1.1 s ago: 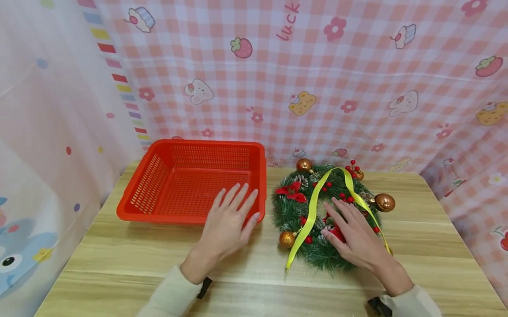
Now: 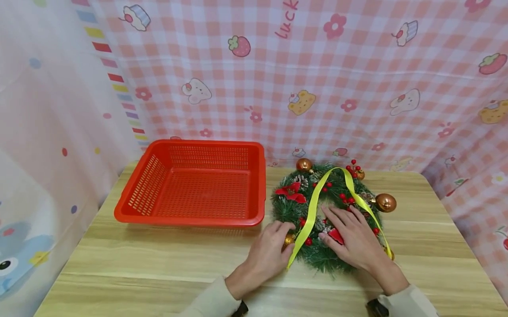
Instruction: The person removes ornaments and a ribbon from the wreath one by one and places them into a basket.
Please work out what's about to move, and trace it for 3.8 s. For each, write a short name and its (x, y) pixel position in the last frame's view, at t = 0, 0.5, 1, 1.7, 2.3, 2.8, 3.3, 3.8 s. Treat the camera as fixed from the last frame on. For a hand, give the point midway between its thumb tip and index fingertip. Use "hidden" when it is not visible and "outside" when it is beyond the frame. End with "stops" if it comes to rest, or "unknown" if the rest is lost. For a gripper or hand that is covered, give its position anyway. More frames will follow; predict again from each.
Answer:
small textured gold ball ornament: (288, 239) (290, 231) (291, 222) (286, 212) (239, 191) (211, 182) (209, 182) (222, 190)
left hand: (292, 232) (292, 224) (294, 215) (289, 207) (244, 187) (217, 175) (214, 175) (220, 175)

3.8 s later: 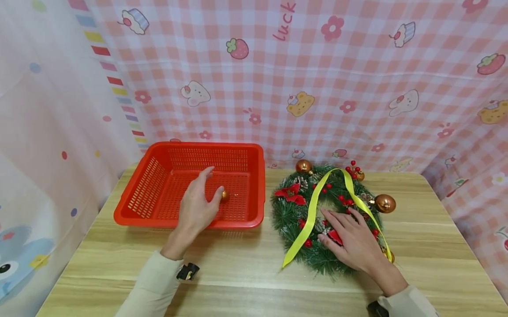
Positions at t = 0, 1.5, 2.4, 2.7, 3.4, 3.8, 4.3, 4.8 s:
left hand: (220, 177) (265, 193) stops
right hand: (316, 220) (318, 217) (290, 207) (288, 209) (290, 224) (294, 228) (339, 206) (340, 199)

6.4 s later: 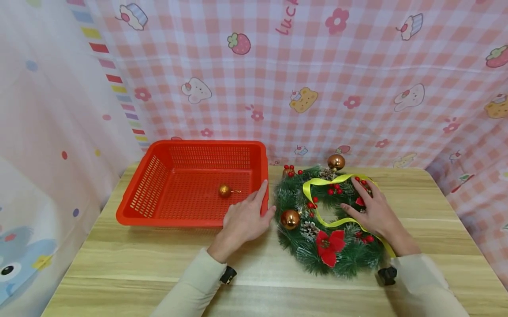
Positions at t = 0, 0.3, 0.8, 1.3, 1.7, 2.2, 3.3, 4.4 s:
shiny copper ball ornament: (290, 219) (290, 219) (290, 219) (290, 219) (301, 223) (305, 218) (310, 201) (307, 197)
left hand: (269, 191) (269, 191) (273, 191) (301, 208) (301, 217) (301, 214) (303, 198) (299, 190)

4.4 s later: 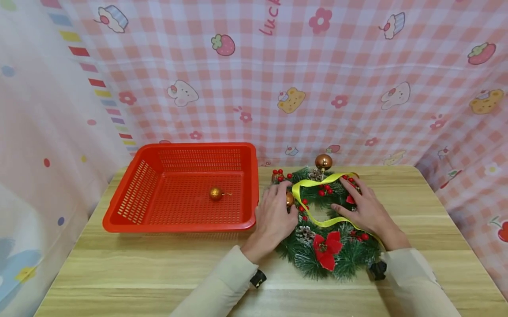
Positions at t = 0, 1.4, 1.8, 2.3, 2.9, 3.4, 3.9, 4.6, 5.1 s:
shiny copper ball ornament: (288, 200) (297, 191) (290, 188) (277, 184) (259, 186) (242, 185) (234, 184) (224, 183) (228, 210)
left hand: (290, 191) (300, 184) (292, 181) (280, 179) (263, 179) (247, 179) (238, 178) (229, 177) (228, 179)

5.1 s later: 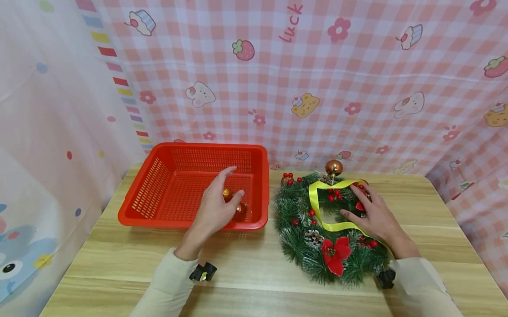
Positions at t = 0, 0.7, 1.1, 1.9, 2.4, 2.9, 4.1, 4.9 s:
left hand: (241, 179) (264, 189) (271, 193) stops

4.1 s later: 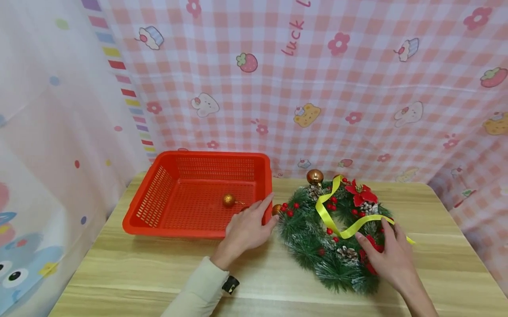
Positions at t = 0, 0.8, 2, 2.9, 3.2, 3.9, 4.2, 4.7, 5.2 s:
small textured gold ball ornament: (278, 210) (278, 210) (278, 210) (278, 210) (278, 210) (278, 210) (278, 210) (278, 210) (288, 247)
left hand: (275, 202) (274, 202) (274, 202) (274, 201) (274, 201) (274, 201) (285, 209) (300, 234) (292, 237)
right hand: (363, 221) (352, 221) (358, 217) (350, 208) stops

